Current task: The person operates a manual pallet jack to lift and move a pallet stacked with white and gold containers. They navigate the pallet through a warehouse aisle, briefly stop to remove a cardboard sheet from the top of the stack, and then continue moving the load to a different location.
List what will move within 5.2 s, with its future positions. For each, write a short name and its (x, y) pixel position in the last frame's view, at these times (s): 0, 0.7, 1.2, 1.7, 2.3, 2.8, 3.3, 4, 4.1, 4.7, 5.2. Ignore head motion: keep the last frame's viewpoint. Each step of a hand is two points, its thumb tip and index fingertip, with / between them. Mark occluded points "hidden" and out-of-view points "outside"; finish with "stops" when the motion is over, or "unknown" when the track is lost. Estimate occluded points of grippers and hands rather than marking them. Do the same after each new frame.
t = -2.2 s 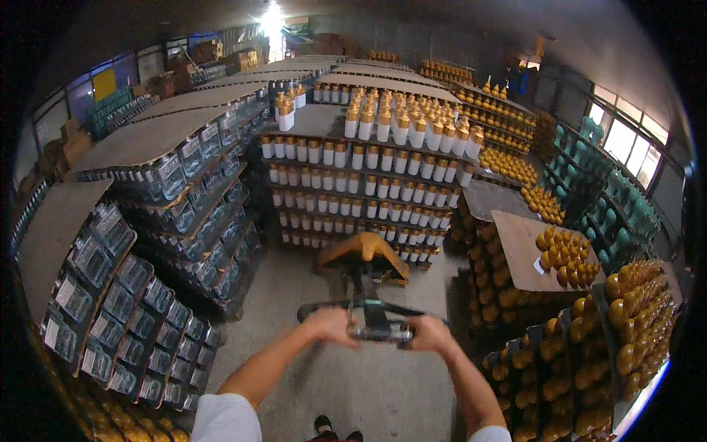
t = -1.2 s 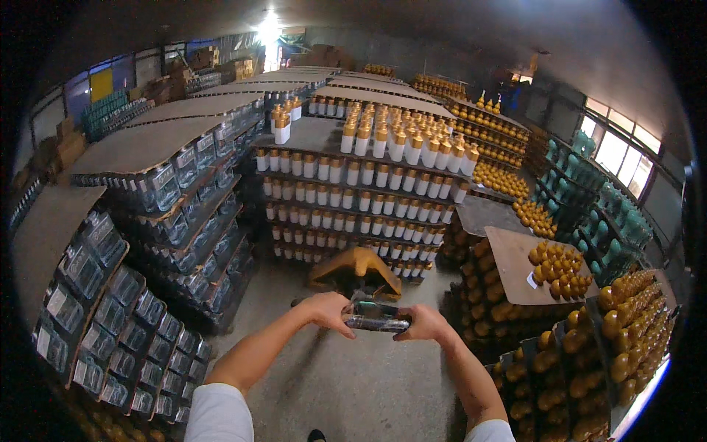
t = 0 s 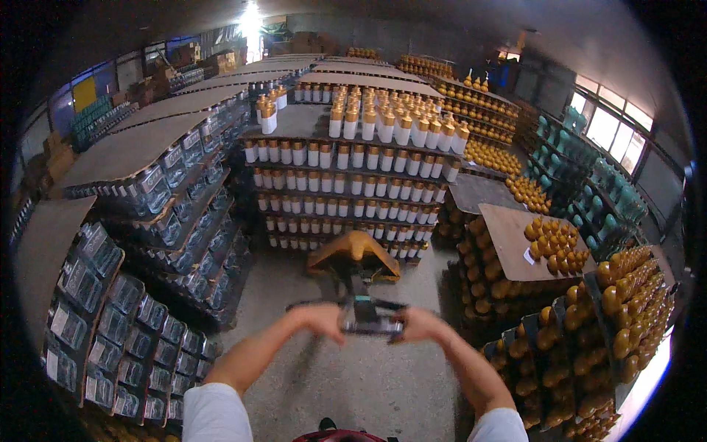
yellow manual pallet jack with black handle: (356, 271) (356, 288) (354, 289) (352, 260) (351, 290) (356, 266) (355, 290) (357, 271) (358, 280) (353, 292) (357, 284)
left hand: (343, 347)/(332, 333) (336, 421)/(324, 415) (333, 427)/(323, 422) (348, 316)/(337, 301) (330, 433)/(326, 429) (344, 336)/(328, 326) (329, 436)/(325, 430) (341, 351)/(330, 338) (333, 386)/(320, 379) (331, 415)/(317, 409) (331, 388)/(322, 379)
right hand: (391, 345)/(392, 330) (376, 419)/(378, 415) (370, 427)/(372, 421) (397, 316)/(399, 303) (368, 436)/(373, 432) (391, 337)/(396, 326) (367, 437)/(369, 432) (388, 351)/(393, 340) (382, 386)/(387, 378) (370, 413)/(375, 407) (380, 388)/(384, 380)

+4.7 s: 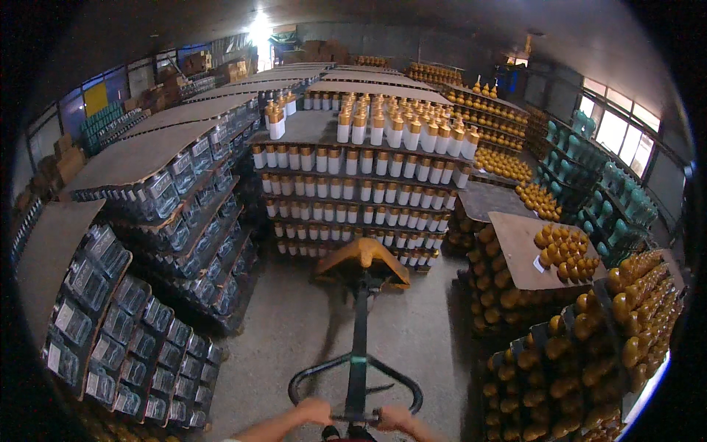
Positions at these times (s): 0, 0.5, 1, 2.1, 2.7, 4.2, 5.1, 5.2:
yellow manual pallet jack with black handle: (361, 301) (365, 293) (362, 303) (367, 312) (391, 326) (370, 361) (367, 381) (374, 389)
pallet stacked with white and gold bottles: (360, 177) (360, 177) (361, 179) (359, 194) (381, 203) (352, 223) (349, 235) (354, 241)
left hand: (333, 423)/(320, 416) (334, 396)/(327, 386) (325, 430)/(320, 425) (367, 441)/(363, 439) outside outside outside outside
right hand: (374, 423)/(379, 417) (384, 398)/(389, 389) (374, 432)/(376, 429) (415, 434)/(418, 430) (441, 433)/(442, 429) outside outside outside

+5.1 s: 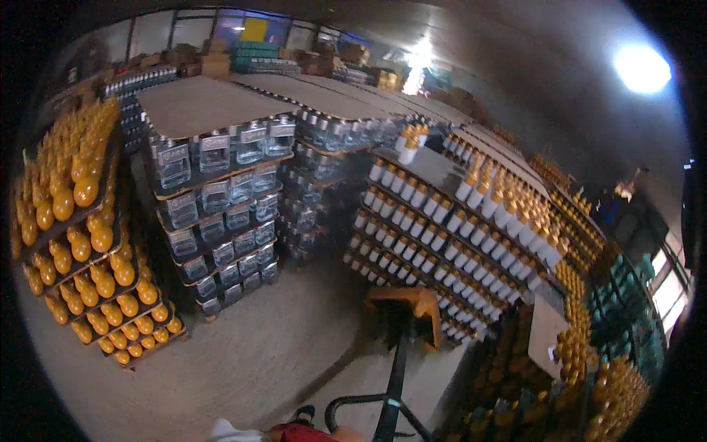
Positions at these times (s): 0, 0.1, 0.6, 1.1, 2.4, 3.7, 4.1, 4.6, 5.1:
yellow manual pallet jack with black handle: (404, 337) (406, 344) (404, 360) (379, 373) (330, 430) outside outside outside outside
pallet stacked with white and gold bottles: (451, 232) (454, 236) (460, 255) (440, 258) (406, 314) (371, 428) outside outside outside

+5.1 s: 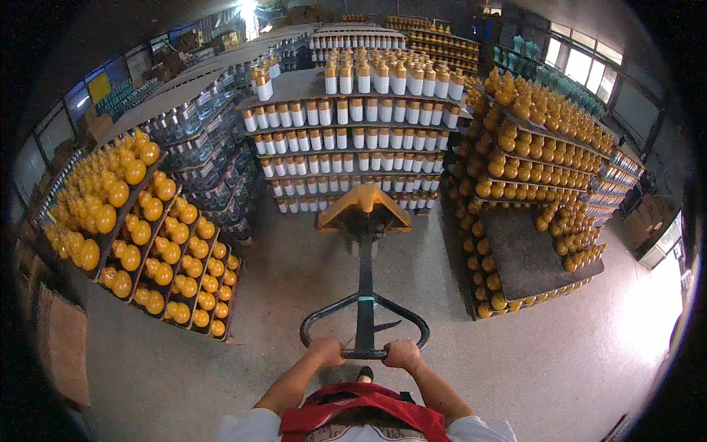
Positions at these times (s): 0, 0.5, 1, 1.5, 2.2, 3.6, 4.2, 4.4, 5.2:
yellow manual pallet jack with black handle: (366, 243) (365, 276) (367, 306) (368, 345) (375, 394) outside outside outside hidden
pallet stacked with white and gold bottles: (353, 127) (344, 151) (351, 166) (344, 206) (347, 276) outside outside outside hidden
left hand: (340, 361)/(335, 355) (351, 397)/(347, 391) (347, 428)/(339, 419) outside outside outside unknown
right hand: (387, 358)/(391, 355) (399, 393)/(402, 387) (392, 422)/(396, 416) outside/(411, 439) outside outside unknown

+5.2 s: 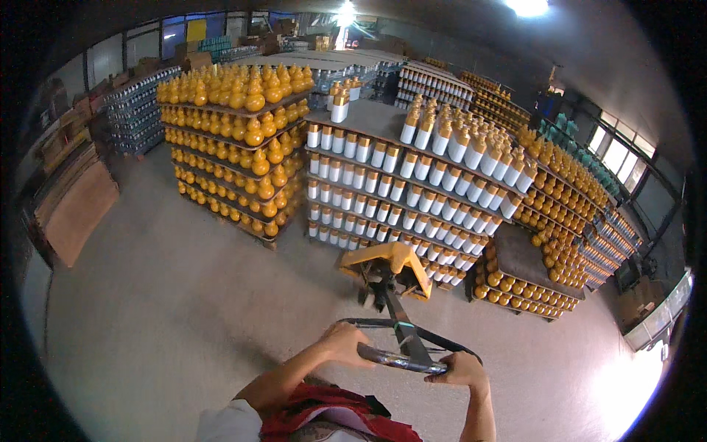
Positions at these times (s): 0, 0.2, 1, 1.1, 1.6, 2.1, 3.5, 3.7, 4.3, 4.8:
yellow manual pallet jack with black handle: (390, 293) (387, 292) (369, 224) (376, 220) (392, 213) (413, 219) (465, 224) (467, 225) (452, 222) (431, 230)
pallet stacked with white and gold bottles: (407, 182) (406, 182) (402, 142) (409, 141) (420, 135) (438, 137) (474, 152) (475, 154) (456, 153) (436, 149)
left hand: (371, 366)/(364, 351) (350, 365)/(342, 350) (266, 278)/(271, 272) (284, 278)/(287, 277) (336, 299)/(316, 298) (380, 303)/(356, 304) (465, 299)/(449, 299) (471, 300)/(455, 299) (482, 311)/(461, 315) (480, 335)/(463, 340)
right hand: (426, 381)/(442, 372) (412, 381)/(428, 372) (331, 301)/(344, 302) (332, 301)/(346, 300) (375, 301)/(381, 297) (415, 299)/(417, 294) (486, 282)/(482, 278) (487, 283)/(485, 279) (496, 292)/(493, 290) (495, 318)/(490, 316)

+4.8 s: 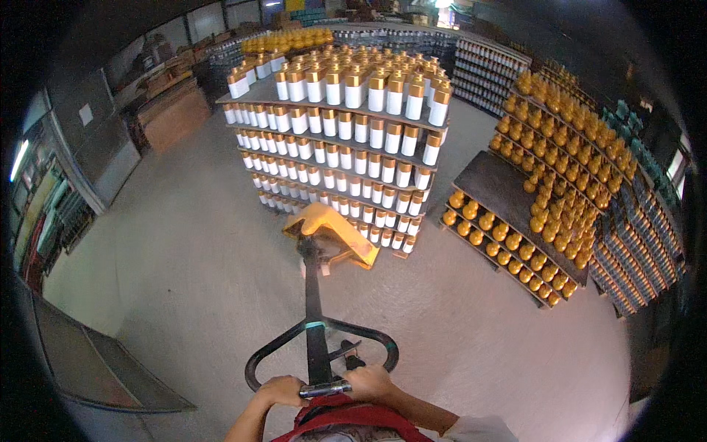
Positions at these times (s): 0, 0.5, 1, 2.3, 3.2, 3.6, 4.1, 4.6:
yellow manual pallet jack with black handle: (312, 265) (314, 275) (327, 292) (365, 323) (388, 346) (411, 338) (446, 357) (444, 430)
pallet stacked with white and gold bottles: (337, 141) (338, 153) (349, 160) (393, 162) (417, 165) (443, 147) (476, 164) (508, 238)
left hand: (308, 406)/(302, 398) (331, 433)/(324, 426) (353, 432)/(344, 426) outside outside outside outside outside
right hand: (348, 392)/(356, 383) (364, 428)/(371, 416) (387, 420)/(387, 408) (421, 426)/(421, 419) outside/(432, 439) (458, 437)/(452, 429) (488, 434)/(483, 428) outside

